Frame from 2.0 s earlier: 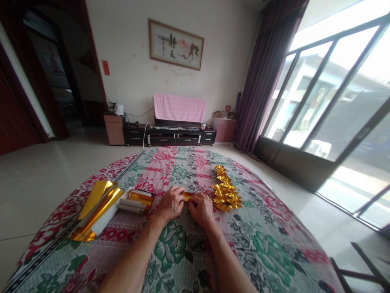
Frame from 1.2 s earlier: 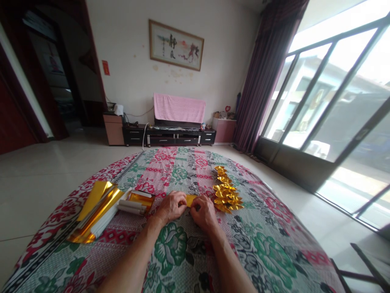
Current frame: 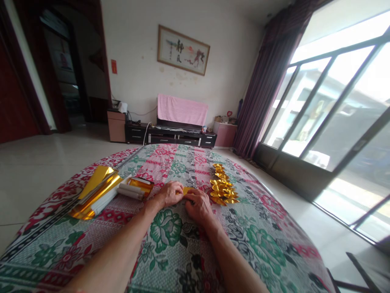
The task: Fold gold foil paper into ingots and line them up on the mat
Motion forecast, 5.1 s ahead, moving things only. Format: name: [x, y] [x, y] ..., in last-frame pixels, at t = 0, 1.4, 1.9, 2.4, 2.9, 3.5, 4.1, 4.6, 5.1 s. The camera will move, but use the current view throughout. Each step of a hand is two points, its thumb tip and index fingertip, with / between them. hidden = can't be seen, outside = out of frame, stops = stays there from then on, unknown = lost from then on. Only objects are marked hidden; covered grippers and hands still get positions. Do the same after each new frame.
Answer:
left hand: [181, 194]/[182, 197] [184, 197]/[186, 195] [185, 190]/[185, 193] [182, 189]/[185, 188] [182, 189]/[184, 192] [181, 191]/[185, 187] stops
right hand: [189, 202]/[182, 198] [193, 204]/[188, 200] [194, 193]/[190, 193] [194, 191]/[192, 192] [193, 189]/[192, 191] [193, 191]/[192, 189] [195, 191]/[193, 188] [195, 191]/[194, 188] [196, 192]/[195, 185]

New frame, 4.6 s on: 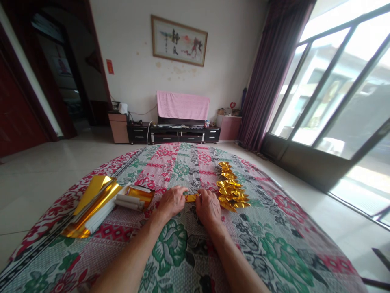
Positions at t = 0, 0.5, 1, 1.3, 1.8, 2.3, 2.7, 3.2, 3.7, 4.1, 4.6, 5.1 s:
left hand: [182, 195]/[188, 191] [182, 196]/[188, 190] [182, 195]/[188, 190] [182, 196]/[188, 190] [182, 196]/[185, 193] [179, 196]/[182, 193] [177, 195]/[180, 194] [186, 195]/[182, 189] [183, 199]/[182, 190] [183, 200]/[186, 195] stops

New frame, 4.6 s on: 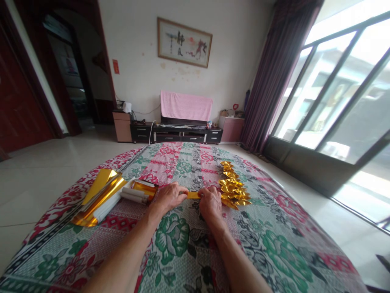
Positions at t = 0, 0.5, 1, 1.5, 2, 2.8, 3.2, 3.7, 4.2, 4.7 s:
small folded gold foil sheet: [193, 195] [193, 194] [190, 195] [189, 194] [190, 196] [191, 190] [191, 189] [191, 191] [191, 187] [191, 185]
left hand: [186, 195]/[188, 194] [190, 195]/[187, 194] [184, 196]/[185, 192] [179, 194]/[185, 190] [184, 192]/[185, 193] [185, 187]/[186, 187] [185, 187]/[186, 187] [183, 190]/[186, 189] [183, 184]/[186, 183] [185, 182]/[186, 179]
right hand: [204, 195]/[199, 195] [199, 194]/[200, 195] [198, 194]/[200, 195] [199, 194]/[199, 194] [199, 193]/[200, 193] [202, 189]/[197, 188] [202, 190]/[197, 188] [200, 197]/[197, 191] [201, 193]/[198, 186] [199, 190]/[195, 190]

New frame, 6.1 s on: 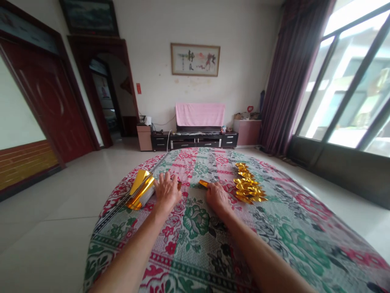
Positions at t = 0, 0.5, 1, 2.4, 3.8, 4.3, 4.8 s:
small folded gold foil sheet: [205, 184] [186, 174] [175, 172] [161, 166] [201, 181] [199, 177] [198, 183]
stack of large gold foil sheets: [141, 190] [138, 184] [144, 182] [144, 173] [140, 177] stops
stack of small curled foil sheets: [173, 183] [166, 187] [166, 187] [154, 176] [158, 178] stops
left hand: [178, 190]/[177, 177] [162, 200]/[160, 177] [153, 193]/[152, 180] [149, 176]/[149, 168] [194, 180]/[196, 182] [192, 177]/[196, 178] [188, 182]/[197, 180]
right hand: [210, 190]/[207, 190] [191, 179]/[188, 179] [180, 178]/[177, 177] [166, 169]/[164, 169] [209, 182]/[205, 181] [207, 178]/[203, 177] [207, 186]/[204, 186]

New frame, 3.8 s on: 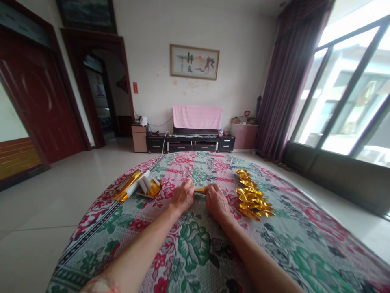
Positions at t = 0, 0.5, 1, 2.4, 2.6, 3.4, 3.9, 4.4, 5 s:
left hand: [192, 190]/[194, 192] [189, 186]/[193, 187] [185, 192]/[195, 189] [192, 201]/[192, 202] [191, 199]/[191, 202] [192, 196]/[191, 200] [190, 196]/[188, 199] stops
right hand: [208, 192]/[204, 191] [206, 188]/[202, 187] [206, 197]/[202, 196] [207, 203]/[203, 202] [206, 201]/[202, 202] [205, 197]/[203, 201] [205, 199]/[206, 202] stops

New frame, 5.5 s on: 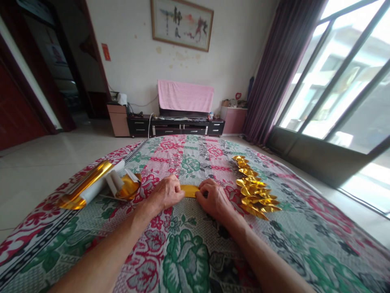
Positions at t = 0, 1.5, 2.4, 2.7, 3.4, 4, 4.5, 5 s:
left hand: [180, 191]/[177, 196] [177, 192]/[179, 192] [177, 194]/[185, 199] [177, 195]/[186, 198] [178, 193]/[184, 197] [179, 192]/[186, 187] stops
right hand: [200, 193]/[201, 199] [198, 191]/[195, 192] [202, 197]/[190, 199] [205, 196]/[195, 200] [197, 200]/[186, 200] [197, 201]/[183, 197] [199, 195]/[190, 188] [198, 190]/[195, 189]

